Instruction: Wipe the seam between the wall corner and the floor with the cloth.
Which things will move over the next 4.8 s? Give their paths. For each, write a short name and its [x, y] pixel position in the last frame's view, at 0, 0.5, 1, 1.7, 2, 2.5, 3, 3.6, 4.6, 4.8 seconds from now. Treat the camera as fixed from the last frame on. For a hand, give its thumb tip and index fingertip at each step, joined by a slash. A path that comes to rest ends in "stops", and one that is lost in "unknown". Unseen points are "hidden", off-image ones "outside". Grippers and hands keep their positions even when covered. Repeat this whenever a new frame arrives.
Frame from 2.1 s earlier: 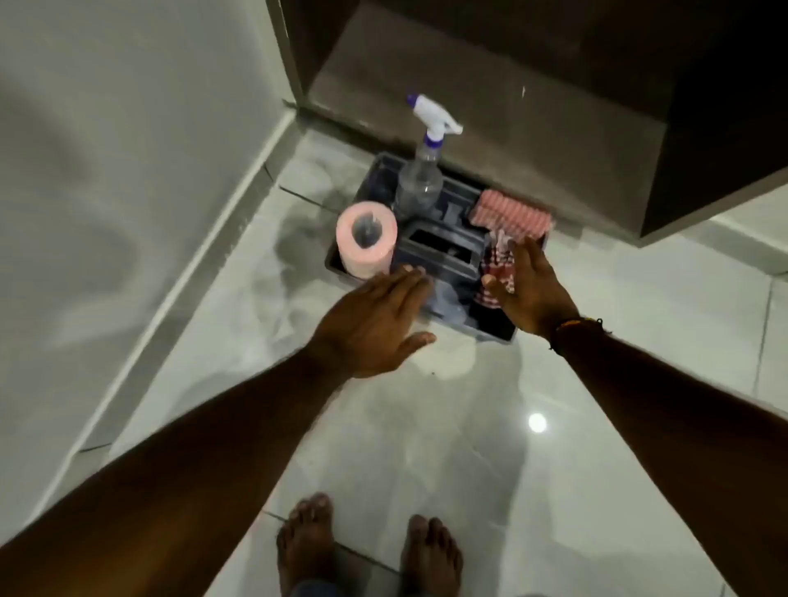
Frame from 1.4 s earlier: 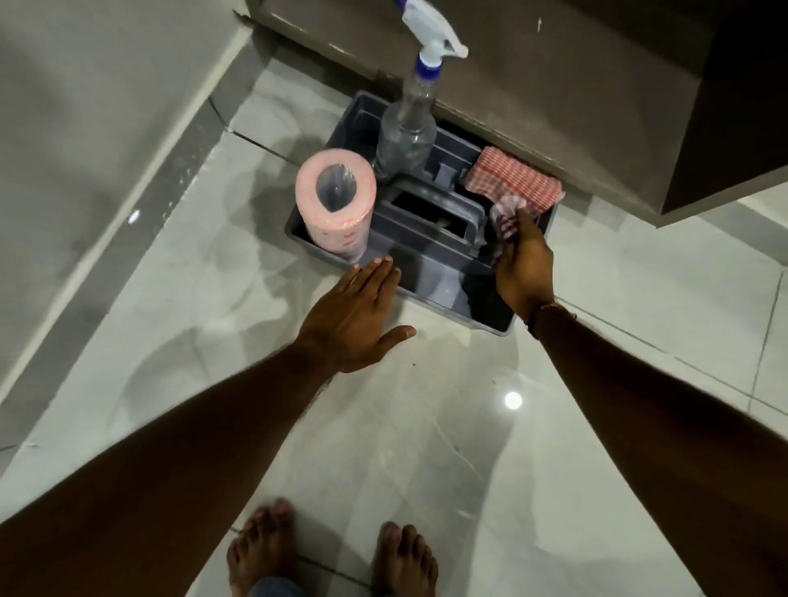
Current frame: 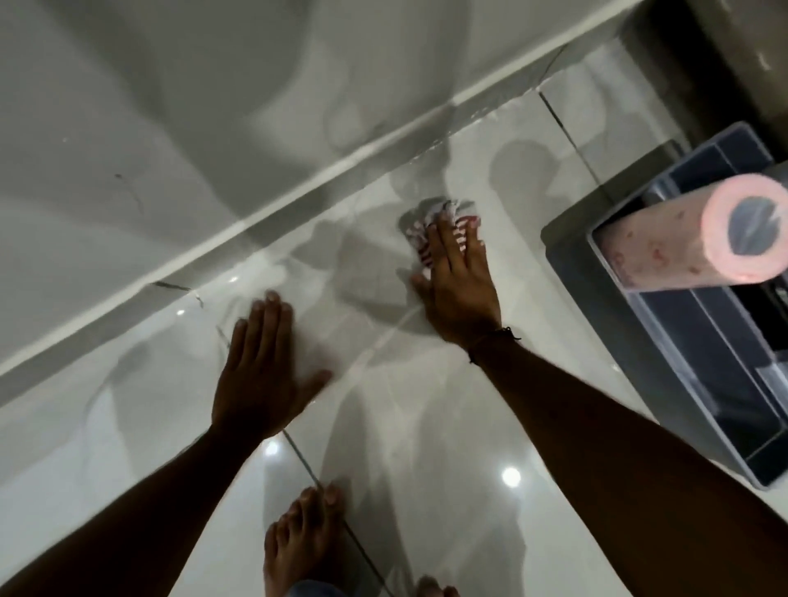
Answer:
crumpled red and white checkered cloth: [446, 230] [545, 107] [357, 216] [324, 230] [353, 214] [508, 125] [527, 107] [283, 254] [466, 150] [524, 115]
left hand: [329, 371]/[281, 308] [330, 370]/[282, 297] [326, 372]/[281, 299] [324, 371]/[282, 300] [320, 365]/[272, 295] [313, 349]/[270, 291] [313, 349]/[271, 293] [285, 364]/[241, 307] [275, 345]/[218, 298] [276, 344]/[217, 299]
right hand: [415, 270]/[436, 226] [515, 139]/[533, 100] [374, 252]/[352, 215] [309, 278]/[296, 235] [329, 255]/[324, 218] [470, 153]/[488, 122] [506, 140]/[505, 121] [293, 303]/[266, 258] [441, 198]/[444, 149] [489, 154]/[504, 104]

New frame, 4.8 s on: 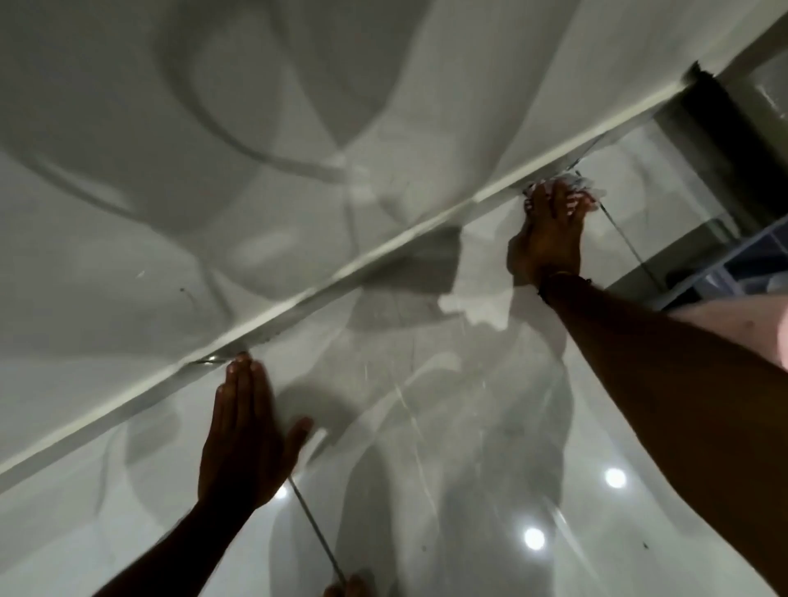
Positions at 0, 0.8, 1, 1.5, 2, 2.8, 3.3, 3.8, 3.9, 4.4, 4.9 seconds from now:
crumpled red and white checkered cloth: [564, 196] [308, 329] [309, 330] [408, 274] [569, 192] [302, 334] [329, 321] [562, 194] [583, 186] [441, 259] [269, 352]
left hand: [307, 418]/[252, 367] [303, 423]/[251, 371] [301, 424]/[251, 374] [309, 423]/[253, 369] [309, 418]/[250, 366] [307, 432]/[256, 372] [313, 437]/[248, 372] [314, 430]/[248, 367] [314, 430]/[248, 365] [314, 430]/[245, 367] [287, 422]/[237, 377]
right hand: [527, 231]/[543, 184] [304, 379]/[279, 342] [303, 390]/[283, 342] [407, 313]/[386, 282] [543, 219]/[541, 185] [273, 392]/[269, 348] [336, 369]/[304, 335] [531, 230]/[534, 191] [549, 217]/[561, 181] [418, 301]/[412, 264] [247, 403]/[236, 363]

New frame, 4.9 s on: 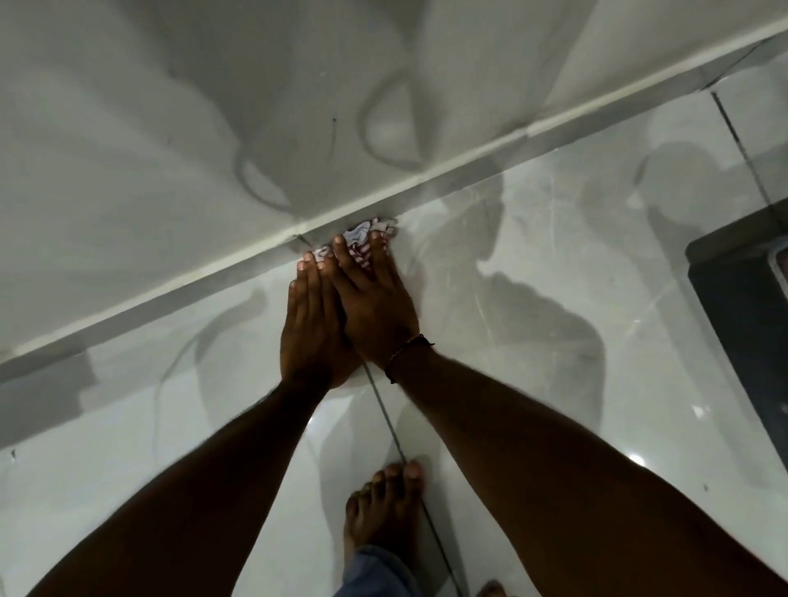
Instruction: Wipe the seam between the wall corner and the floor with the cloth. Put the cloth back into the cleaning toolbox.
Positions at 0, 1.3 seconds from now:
crumpled red and white checkered cloth: [359, 244] outside
left hand: [365, 316]/[325, 266] outside
right hand: [336, 287]/[327, 252] outside

